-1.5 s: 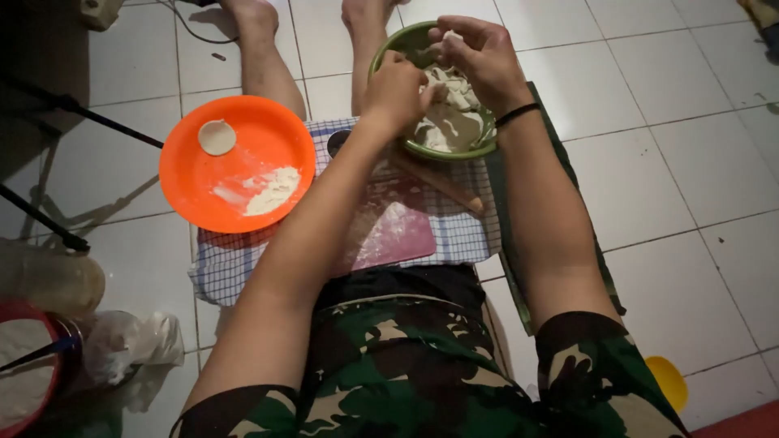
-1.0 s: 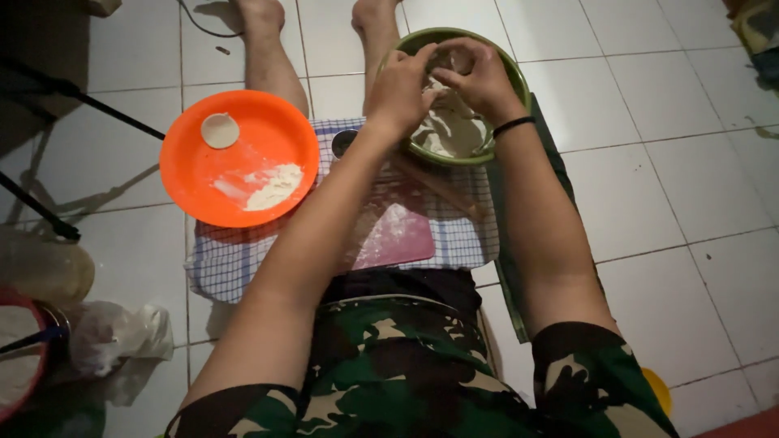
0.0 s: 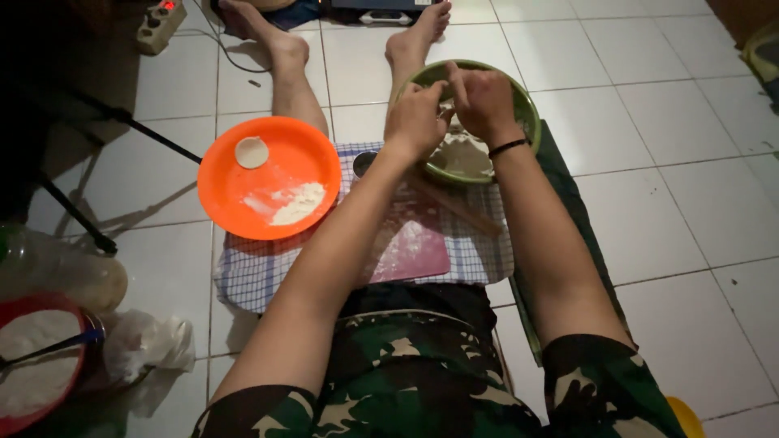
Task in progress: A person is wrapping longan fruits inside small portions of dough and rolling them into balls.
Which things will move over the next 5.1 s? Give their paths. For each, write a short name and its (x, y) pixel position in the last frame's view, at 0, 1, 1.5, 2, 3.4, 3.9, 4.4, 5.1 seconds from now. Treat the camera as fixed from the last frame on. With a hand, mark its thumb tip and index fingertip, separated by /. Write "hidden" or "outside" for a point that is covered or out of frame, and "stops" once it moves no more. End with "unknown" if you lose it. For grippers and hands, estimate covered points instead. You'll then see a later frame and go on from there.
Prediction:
left hand: (446, 112)/(443, 88) (380, 203)/(381, 187) (368, 230)/(371, 219) (362, 226)/(365, 219) stops
right hand: (450, 68)/(459, 101) (407, 244)/(396, 231) (389, 271)/(377, 243) (383, 270)/(377, 270) (379, 261)/(372, 244) (392, 280)/(391, 261) (416, 240)/(387, 232) (376, 261)/(374, 235)

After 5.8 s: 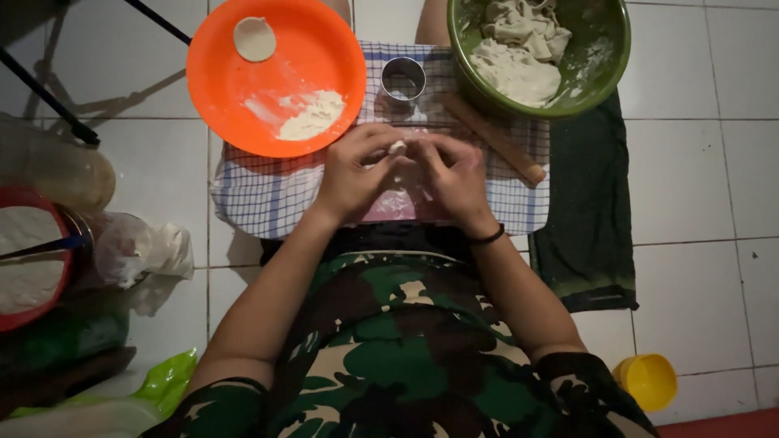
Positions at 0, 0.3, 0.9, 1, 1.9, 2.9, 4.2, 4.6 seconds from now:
small piece of white dough: (397, 147) (386, 137) (382, 130) (381, 128) (391, 129) stops
round metal dough cutter: (403, 82) (403, 82) (421, 95) (422, 112) (415, 130) (398, 152) (417, 140) (399, 166)
left hand: (409, 157)/(408, 134) (392, 142)/(400, 132) (394, 139)/(395, 124) (394, 138)/(392, 119) (387, 134)/(395, 128) (385, 132)/(392, 126) (388, 124)/(397, 130) (386, 126)/(395, 129)
right hand: (416, 142)/(408, 143) (426, 139)/(424, 125) (391, 121)/(415, 115) (414, 124)/(430, 117) (416, 132)/(420, 146) (406, 147)/(400, 152) (431, 126)/(422, 141) (411, 151)/(407, 170)

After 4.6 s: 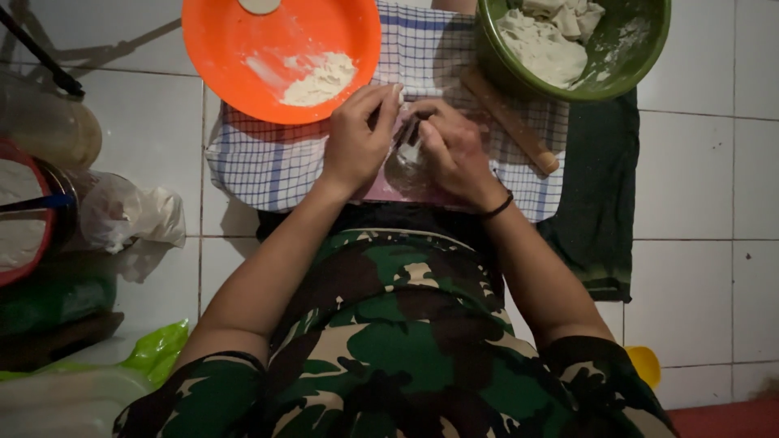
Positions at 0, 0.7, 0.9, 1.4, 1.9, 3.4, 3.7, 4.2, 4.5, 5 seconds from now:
small piece of white dough: (400, 95) (400, 93) (399, 94) (399, 98) (398, 95) (405, 102) (410, 118) (407, 113) (405, 110) (402, 106)
round metal dough cutter: (410, 137) (406, 134) (398, 145) (440, 122) (409, 140) (444, 112) (446, 107) (435, 111) (438, 110) (428, 41)
left hand: (398, 92)/(407, 97) (394, 96)/(402, 89) (394, 97)/(401, 90) (396, 93)/(406, 104) (394, 100)/(401, 92) (402, 102)/(412, 97) (417, 128)/(413, 113) (409, 133)/(421, 127) (412, 134)/(416, 134) (395, 107)/(397, 94)
right hand: (423, 121)/(416, 142) (421, 125)/(406, 129) (411, 143)/(404, 147) (460, 107)/(437, 118) (424, 132)/(417, 151) (473, 93)/(439, 84) (467, 92)/(445, 86) (454, 100)/(435, 98) (465, 94)/(434, 89) (416, 73)/(432, 66)

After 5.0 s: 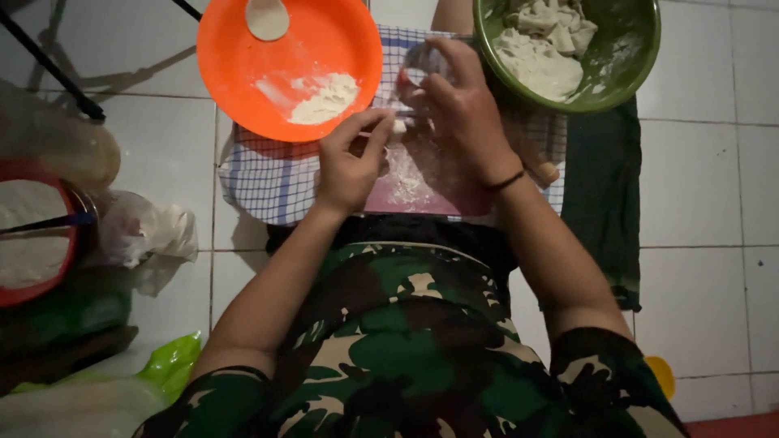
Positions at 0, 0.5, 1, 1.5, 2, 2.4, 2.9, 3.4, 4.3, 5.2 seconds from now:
small piece of white dough: (398, 127) (391, 134) (388, 135) (394, 135) (403, 135) (406, 141) (389, 128) stops
left hand: (392, 128)/(394, 116) (382, 123)/(387, 119) (378, 119)/(383, 116) (390, 125)/(393, 119) (397, 135)/(403, 129) (411, 146)/(407, 134) (392, 131)/(385, 124) (394, 127)/(391, 125) (390, 123)/(386, 118) (405, 144)/(399, 125)
right hand: (412, 95)/(427, 89) (406, 174)/(403, 142) (403, 192)/(398, 186) (396, 184)/(394, 180) (401, 151)/(402, 147) (405, 143)/(410, 133) (432, 158)/(417, 143) (400, 190)/(399, 168) (393, 186)/(394, 182) (398, 138)/(403, 124)

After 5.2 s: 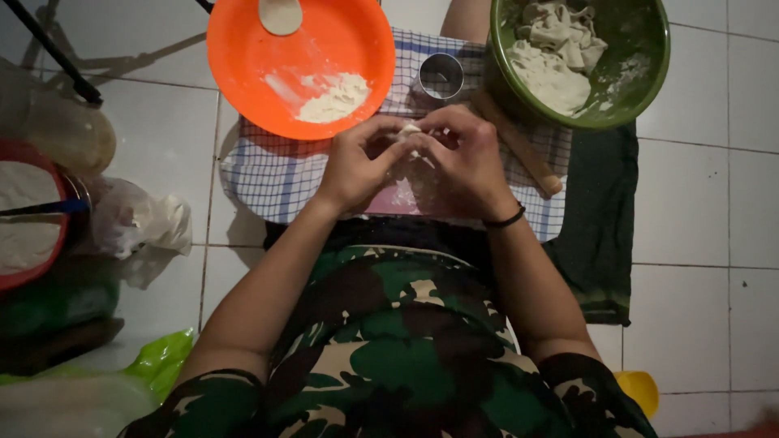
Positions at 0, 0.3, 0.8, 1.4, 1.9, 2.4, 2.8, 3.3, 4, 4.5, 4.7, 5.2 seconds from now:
small piece of white dough: (410, 130) (407, 141) (415, 132) (408, 121) (424, 134) (420, 135) (422, 137) (425, 139) (431, 140) (410, 149) (426, 139) (422, 140)
left hand: (420, 147)/(416, 127) (423, 148)/(414, 130) (408, 136)/(419, 119) (401, 124)/(403, 128) (413, 145)/(415, 109) (415, 149)/(419, 119) (426, 141)/(409, 140) (430, 153)/(423, 138) (424, 157)/(440, 127) (411, 133)/(409, 131) (415, 145)/(416, 133) (425, 159)/(425, 122)
right hand: (413, 141)/(419, 127) (419, 145)/(411, 141) (418, 145)/(418, 124) (420, 148)/(426, 108) (424, 139)/(424, 122) (429, 140)/(424, 140) (430, 136)/(429, 120) (416, 147)/(422, 127) (429, 145)/(425, 150) (413, 167)/(413, 134) (418, 154)/(423, 130) (421, 143)/(419, 138)

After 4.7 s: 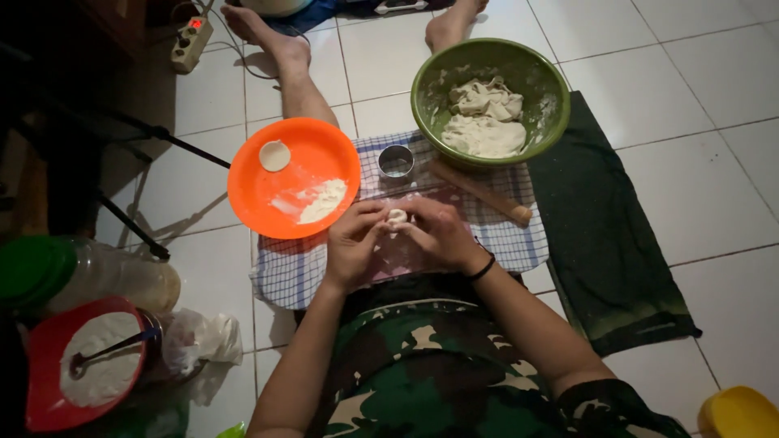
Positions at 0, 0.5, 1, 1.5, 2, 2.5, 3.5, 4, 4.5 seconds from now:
small piece of white dough: (397, 217) (393, 218) (385, 215) (389, 217) (382, 208) (393, 215) (391, 215) (382, 216) (393, 204)
right hand: (394, 230)/(391, 211) (391, 220)/(390, 217) (391, 227)/(381, 200) (395, 219)/(383, 213) (392, 220)/(385, 199) (386, 221)/(384, 213) (386, 225)/(388, 208) (385, 224)/(382, 204) (393, 215)/(392, 194)

